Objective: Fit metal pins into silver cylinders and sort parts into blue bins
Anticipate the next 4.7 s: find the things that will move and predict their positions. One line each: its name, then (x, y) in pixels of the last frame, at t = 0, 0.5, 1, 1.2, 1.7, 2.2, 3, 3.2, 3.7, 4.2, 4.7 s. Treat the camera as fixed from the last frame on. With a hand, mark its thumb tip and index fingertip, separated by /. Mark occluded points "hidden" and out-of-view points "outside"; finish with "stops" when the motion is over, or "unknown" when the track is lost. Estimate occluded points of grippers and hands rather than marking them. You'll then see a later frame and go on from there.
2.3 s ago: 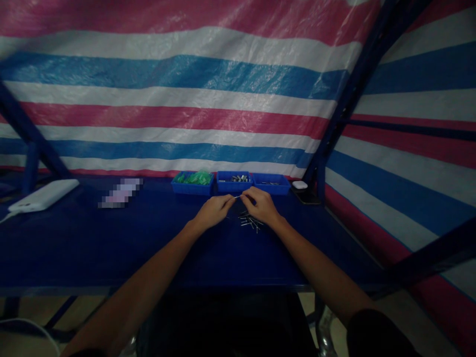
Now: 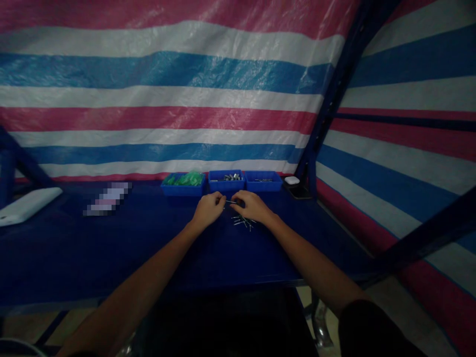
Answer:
thin metal pin: (229, 202) (226, 197) (245, 175) hidden hidden hidden hidden hidden hidden hidden hidden
thin metal pin: hidden (220, 220) (220, 220) (219, 219) (221, 203) (225, 197) hidden hidden hidden hidden hidden
thin metal pin: hidden hidden hidden hidden hidden hidden (233, 207) (225, 199) (230, 197) hidden hidden
left hand: (225, 198)/(225, 204) (222, 189)/(219, 205) (221, 200)/(217, 209) (215, 225)/(214, 218) (220, 199)/(217, 208) (222, 194)/(221, 202) (227, 203)/(226, 206) (221, 194)/(222, 202) (228, 197)/(229, 205) (233, 211)/(233, 213) (222, 195)/(222, 204)
right hand: (232, 206)/(232, 203) (231, 199)/(230, 199) (249, 179)/(248, 183) (267, 179)/(273, 176) (225, 205)/(225, 203) (227, 200)/(229, 200) (236, 194)/(235, 193) (229, 203)/(229, 200) (232, 198)/(234, 202) (249, 186)/(250, 183) (230, 202)/(230, 202)

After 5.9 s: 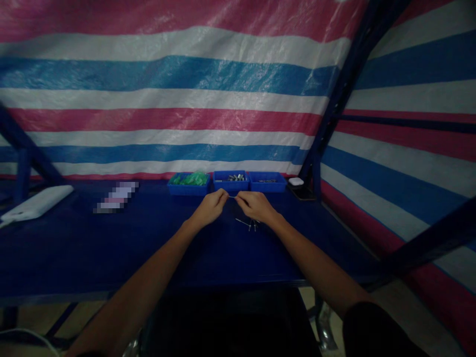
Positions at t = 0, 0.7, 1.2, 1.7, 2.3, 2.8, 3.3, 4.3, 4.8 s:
thin metal pin: (243, 222) (246, 225) (237, 211) (237, 213) (252, 201) hidden hidden hidden hidden
thin metal pin: hidden hidden hidden hidden hidden hidden hidden (246, 209) (234, 199)
left hand: (227, 194)/(228, 202) (238, 224)/(241, 223) (233, 210)/(238, 206) (234, 207)/(236, 205) (250, 198)/(249, 208) (247, 216)/(247, 217) (232, 196)/(232, 203) (239, 208)/(239, 210) (231, 196)/(233, 196)
right hand: (236, 199)/(239, 205) (261, 181)/(268, 174) (244, 214)/(243, 214) (241, 216)/(244, 218) (256, 204)/(254, 205) (260, 186)/(264, 184) (239, 199)/(240, 202) (243, 194)/(242, 193) (240, 201)/(238, 201)

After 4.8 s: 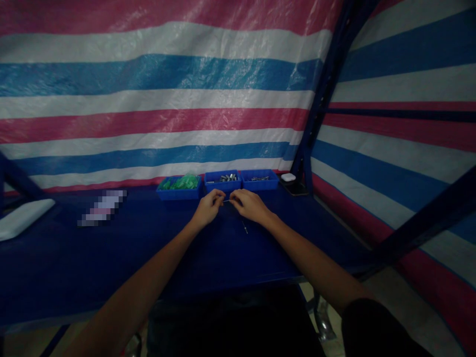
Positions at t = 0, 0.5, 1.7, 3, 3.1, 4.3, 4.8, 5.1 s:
left hand: (223, 198)/(225, 198) (225, 197)/(225, 200) (225, 205)/(225, 209) (249, 215)/(250, 213) (245, 212)/(246, 213) unknown
right hand: (233, 203)/(231, 203) (231, 199)/(232, 202) (233, 206)/(231, 205) (259, 179)/(262, 175) (251, 189)/(252, 186) (243, 193)/(246, 201) (240, 195)/(243, 203) (239, 197)/(243, 204)

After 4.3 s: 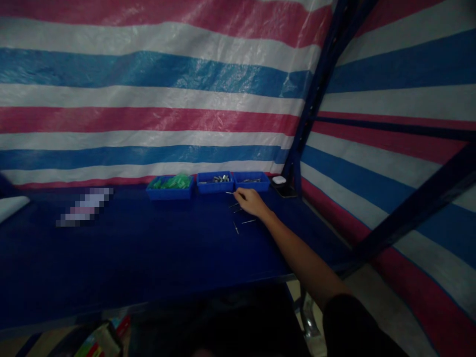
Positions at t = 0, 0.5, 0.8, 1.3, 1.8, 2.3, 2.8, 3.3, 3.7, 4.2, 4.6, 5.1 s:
thin metal pin: (231, 192) (229, 196) (228, 197) (224, 198) (222, 202) hidden hidden hidden hidden hidden hidden hidden
thin metal pin: hidden hidden hidden hidden hidden (237, 212) (227, 200) (227, 197) (230, 189) hidden hidden hidden
thin metal pin: hidden hidden hidden hidden hidden (241, 218) (241, 218) (241, 218) (241, 218) (241, 213) (222, 200) (223, 195)
right hand: (235, 195)/(239, 202) (233, 197)/(236, 204) (232, 198)/(235, 205) (228, 197)/(230, 206) (225, 201)/(224, 202) (245, 176)/(247, 177) (231, 198)/(230, 199) (231, 193)/(234, 201) (235, 184)/(237, 191) (250, 182)/(252, 182) (225, 202)/(225, 202) (227, 195)/(230, 202)

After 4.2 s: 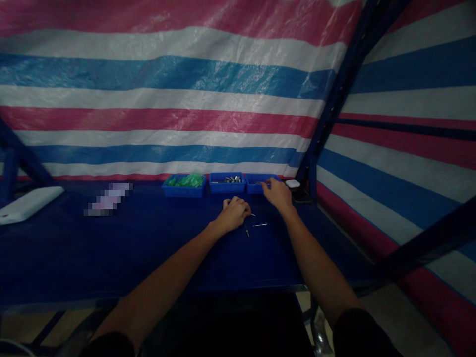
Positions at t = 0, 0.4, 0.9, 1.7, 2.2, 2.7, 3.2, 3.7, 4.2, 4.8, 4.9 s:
thin metal pin: (251, 214) (232, 199) (234, 194) hidden hidden hidden hidden hidden hidden hidden hidden
thin metal pin: (260, 225) (260, 225) (260, 225) (244, 205) (237, 197) (244, 185) hidden hidden hidden hidden hidden
thin metal pin: (247, 231) (247, 231) (247, 231) (247, 231) (247, 231) (247, 231) (247, 220) (232, 198) hidden hidden hidden
left hand: (248, 211)/(249, 214) (229, 195)/(230, 191) (231, 193)/(232, 198) (241, 204)/(242, 208) (234, 198)/(233, 196) (236, 203)/(240, 204) (243, 217)/(244, 219) (229, 191)/(229, 203) (234, 199)/(235, 196) (235, 187)/(232, 187) (236, 189)/(230, 190)
right hand: (261, 183)/(264, 183) (236, 201)/(235, 202) (238, 194)/(241, 202) (246, 194)/(246, 195) (240, 194)/(242, 203) (247, 185)/(247, 189) (260, 184)/(261, 186) (235, 197)/(238, 203) (265, 174)/(269, 174) (262, 185)/(263, 194) (263, 189)/(266, 195)

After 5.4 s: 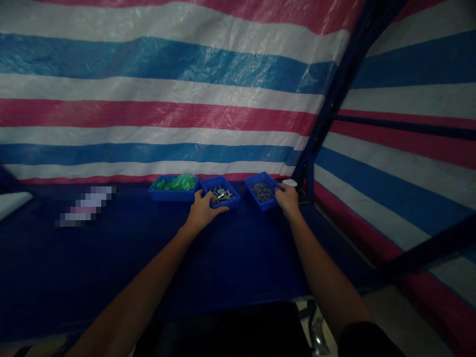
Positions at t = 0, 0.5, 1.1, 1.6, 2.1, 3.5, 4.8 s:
blue bin of silver cylinders: (220, 192) (216, 191) (215, 193) (215, 193) (215, 193) (215, 193) (208, 202)
blue bin for metal pins: (263, 190) (260, 190) (259, 188) (244, 191) (263, 194) hidden (261, 185)
heap of metal pins: (262, 192) (258, 193) hidden hidden (249, 214) (265, 226) (255, 218)
left hand: (226, 208)/(215, 203) (209, 202)/(215, 197) (252, 182)/(249, 176) (244, 188)/(246, 178) (251, 187)/(250, 185) (273, 213)/(276, 211) (202, 194)/(200, 184)
right hand: (277, 189)/(273, 186) (274, 185)/(273, 180) (259, 186)/(259, 183) (236, 197)/(237, 185) (261, 185)/(266, 175) unknown

